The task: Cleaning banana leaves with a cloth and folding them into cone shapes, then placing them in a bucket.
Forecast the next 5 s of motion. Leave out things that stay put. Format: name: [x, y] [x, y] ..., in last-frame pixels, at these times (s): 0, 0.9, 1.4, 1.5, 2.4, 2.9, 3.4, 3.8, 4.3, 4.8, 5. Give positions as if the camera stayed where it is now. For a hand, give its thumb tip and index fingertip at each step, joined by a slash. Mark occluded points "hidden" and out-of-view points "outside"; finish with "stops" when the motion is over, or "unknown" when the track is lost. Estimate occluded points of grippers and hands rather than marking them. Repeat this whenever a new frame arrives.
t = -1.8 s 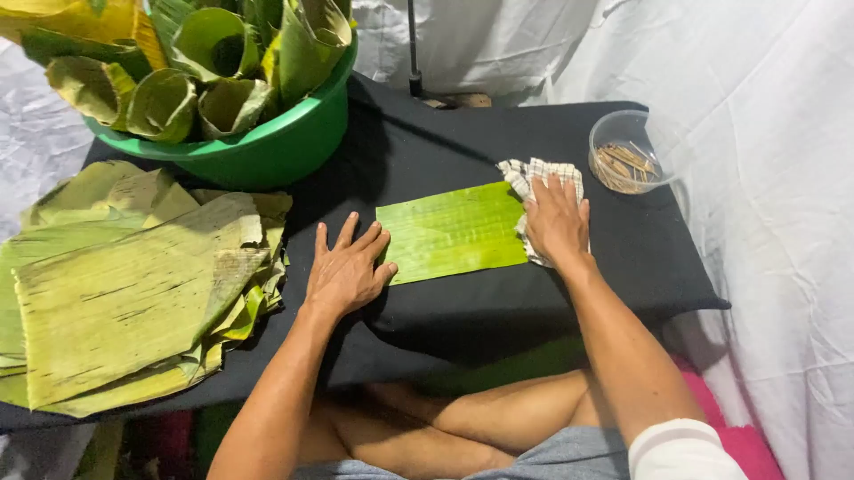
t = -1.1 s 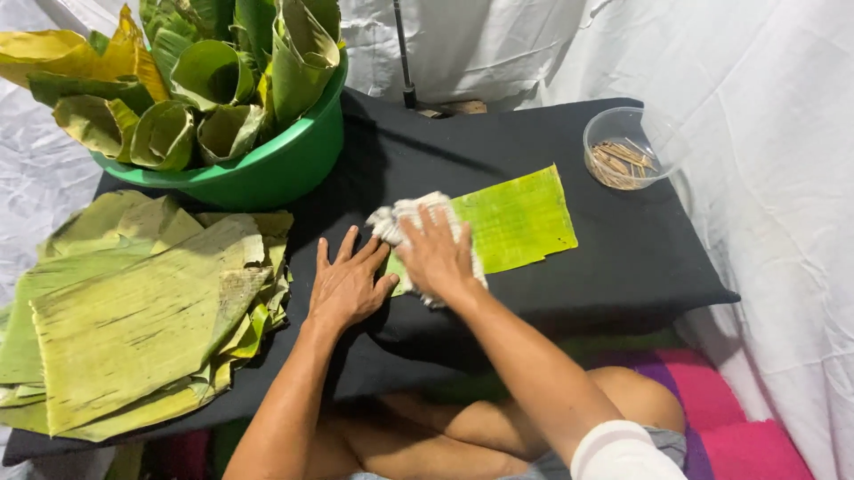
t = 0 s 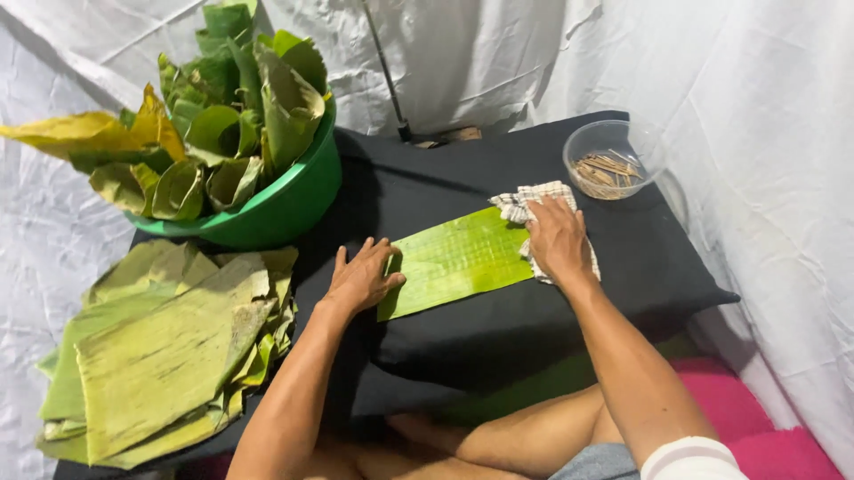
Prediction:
bright green banana leaf piece: [464, 257] [459, 203] [442, 252] [444, 256] [501, 247] [428, 265] [438, 261] [482, 247] [452, 254] stops
white checkered cloth: [543, 220] [587, 232] [587, 240] [587, 240] [414, 243] [450, 236] [447, 226] [418, 238] [568, 232] [603, 251] [603, 251]
left hand: [404, 278]/[396, 253] [368, 222]/[386, 214] [395, 307]/[392, 297] [393, 306]/[392, 301] [404, 297]/[389, 264] [410, 298]/[387, 263] [403, 300]/[385, 262] [402, 296]/[381, 261] [402, 298]/[379, 262] [408, 302]/[387, 264] [424, 305]/[426, 261]
right hand: [533, 224]/[529, 204] [598, 220]/[587, 199] [512, 273]/[508, 257] [533, 255]/[535, 243] [433, 247]/[430, 236] [440, 245]/[445, 222] [466, 230]/[459, 212] [415, 246]/[416, 224] [564, 245]/[567, 214] [531, 237]/[540, 209] [526, 232]/[538, 207]

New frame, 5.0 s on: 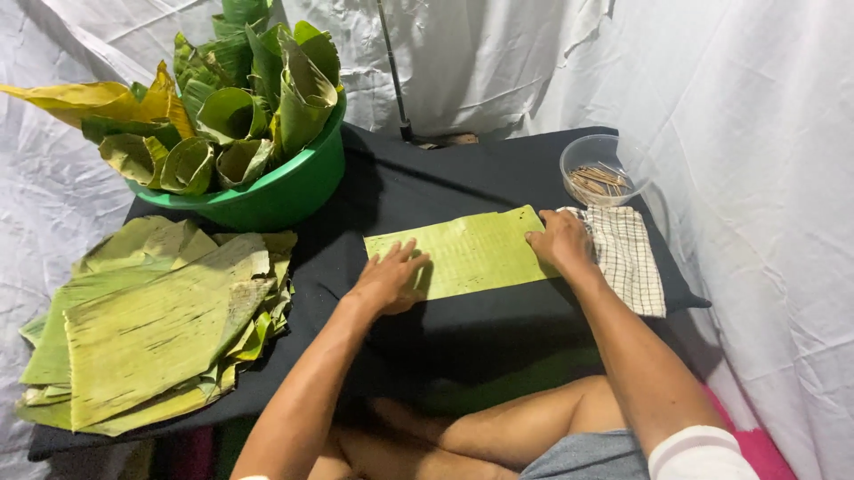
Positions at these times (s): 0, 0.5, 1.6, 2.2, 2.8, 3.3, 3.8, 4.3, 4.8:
bright green banana leaf piece: [463, 253] [463, 258] [457, 263] [467, 267] [449, 283] [449, 281] [458, 187] [461, 225] [481, 256]
left hand: [427, 300]/[431, 258] [445, 263]/[441, 247] [448, 237]/[446, 202] [435, 240]/[439, 232] [415, 260]/[423, 251] [416, 272]/[419, 251] [430, 219]/[430, 193] [457, 266]/[435, 243] [453, 275]/[452, 244]
right hand: [529, 238]/[542, 215] [532, 253]/[536, 232] [522, 278]/[510, 276] [530, 273]/[535, 244] [491, 302]/[495, 281] [504, 301]/[500, 274] [551, 271]/[550, 254] [471, 278]/[480, 247] [473, 281]/[486, 249]

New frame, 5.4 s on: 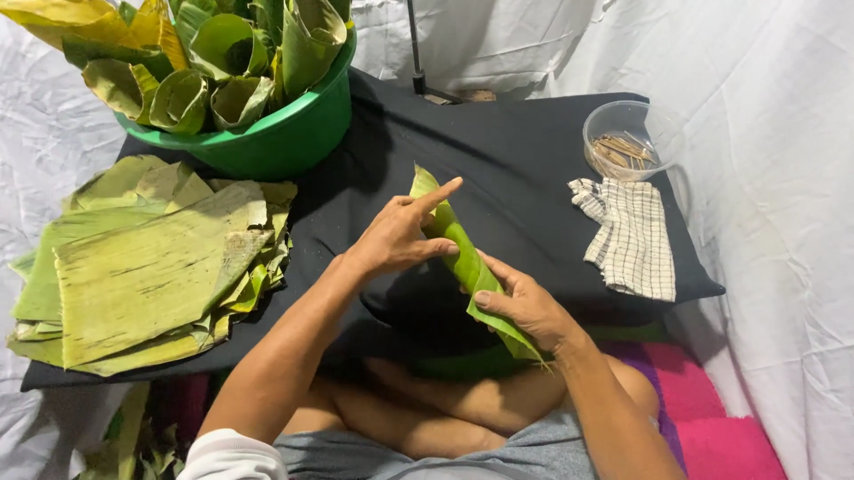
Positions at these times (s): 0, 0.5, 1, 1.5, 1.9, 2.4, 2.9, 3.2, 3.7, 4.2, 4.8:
left hand: [453, 255]/[454, 182] [471, 300]/[478, 207] [432, 244]/[420, 200] [460, 257]/[428, 206] [430, 247]/[415, 199] [451, 271]/[433, 204] [431, 270]/[419, 203] [436, 276]/[429, 207] stops
right hand: [471, 298]/[473, 249] [466, 268]/[469, 243] [482, 307]/[486, 252] [485, 278]/[465, 250] [510, 260]/[522, 224] [507, 259]/[509, 243] [511, 265]/[510, 236] [509, 263]/[504, 246] [510, 262]/[507, 253] [503, 266]/[502, 260] [511, 259]/[499, 253]

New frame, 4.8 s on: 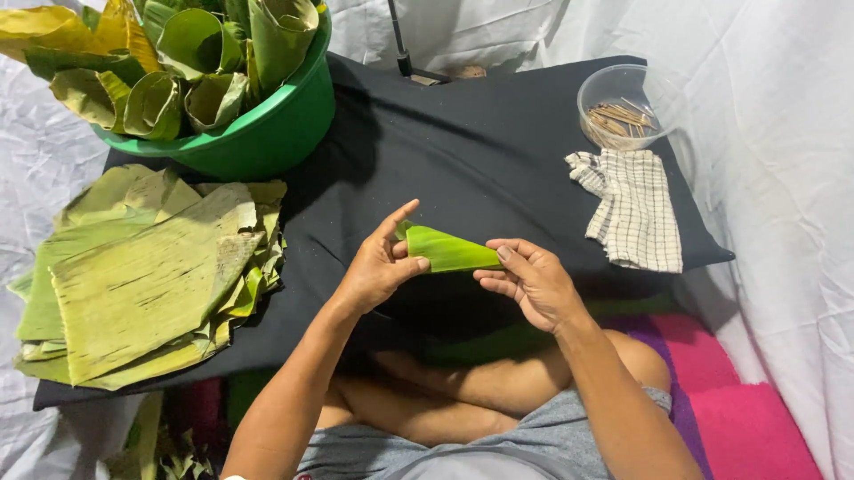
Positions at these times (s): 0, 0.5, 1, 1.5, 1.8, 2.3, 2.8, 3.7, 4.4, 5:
bright green banana leaf piece: [451, 251] [451, 253] [492, 234] [547, 190] [547, 191] [548, 192] [548, 192] [507, 199] [445, 230] [423, 238]
wooden toothpick: hidden hidden hidden hidden hidden hidden [611, 123] [506, 219] [448, 255] [432, 259]
left hand: [425, 267]/[412, 201] [427, 269]/[413, 208] [463, 242]/[462, 214] [525, 199]/[524, 174] [524, 200]/[525, 176] [525, 200]/[525, 178] [523, 203]/[524, 180] [488, 219]/[462, 177] [438, 256]/[413, 215] [423, 264]/[397, 230]
right hand: [501, 249]/[490, 243] [500, 253]/[490, 247] [546, 237]/[553, 219] [625, 132]/[617, 129] [601, 157]/[610, 143] [611, 138]/[609, 137] [613, 122]/[606, 119] [516, 231]/[510, 220] [461, 265]/[456, 257] [442, 266]/[440, 259]

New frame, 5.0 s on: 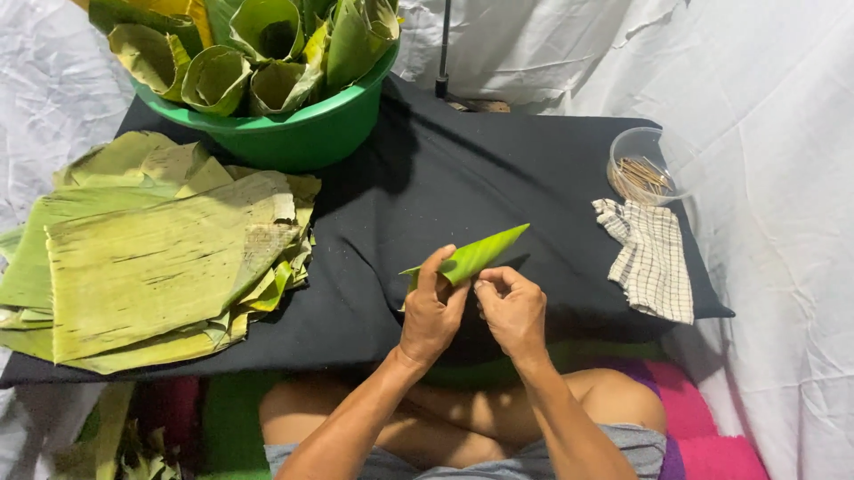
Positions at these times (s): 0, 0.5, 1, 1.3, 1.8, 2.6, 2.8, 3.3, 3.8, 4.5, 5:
bright green banana leaf piece: [471, 257] [470, 256] [475, 259] [478, 264] [486, 267] [482, 272] [483, 274] [469, 275] [459, 249] [497, 308] [481, 302]
left hand: [470, 283]/[452, 246] [449, 273]/[417, 243] [454, 279]/[425, 249] [459, 282]/[431, 249] [464, 290]/[445, 256] [460, 299]/[433, 250] [464, 302]/[436, 249] [442, 296]/[415, 239] [408, 273]/[369, 241] [478, 329]/[482, 284] [459, 326]/[455, 275]
right hand: [482, 288]/[480, 280] [472, 286]/[472, 278] [473, 293]/[484, 289] [479, 299]/[489, 296] [480, 299]/[501, 298] [483, 305]/[498, 299] [482, 306]/[496, 300] [488, 300]/[501, 281] [516, 300]/[513, 276] [513, 331]/[516, 278] [489, 327]/[492, 283]

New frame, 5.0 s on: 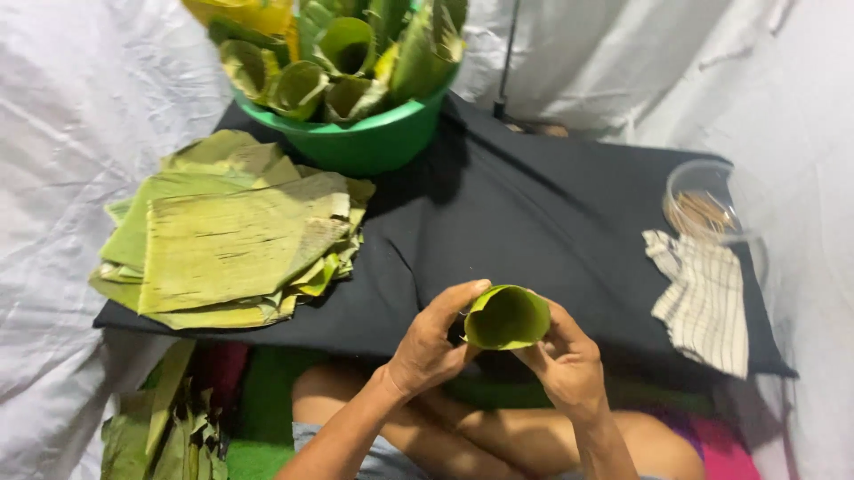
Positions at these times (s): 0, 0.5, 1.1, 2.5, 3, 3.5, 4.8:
bright green banana leaf piece: [507, 317] [433, 239] [320, 3] [324, 70] stops
pale banana leaf with dark streaks: [240, 244] [240, 244] [240, 244] [240, 244] [240, 244] [244, 219] [246, 226]
left hand: [482, 338]/[483, 287] [416, 279]/[397, 217] [346, 60]/outside [338, 111]/[296, 54] [198, 211]/[165, 186] [199, 237]/[153, 224] [170, 239]/[154, 228]
right hand: [512, 344]/[520, 300] [449, 274]/[449, 235] [348, 55]/[354, 23] [375, 123]/[379, 81] [352, 196]/[364, 189] [332, 202]/[349, 202] [345, 209]/[351, 201]

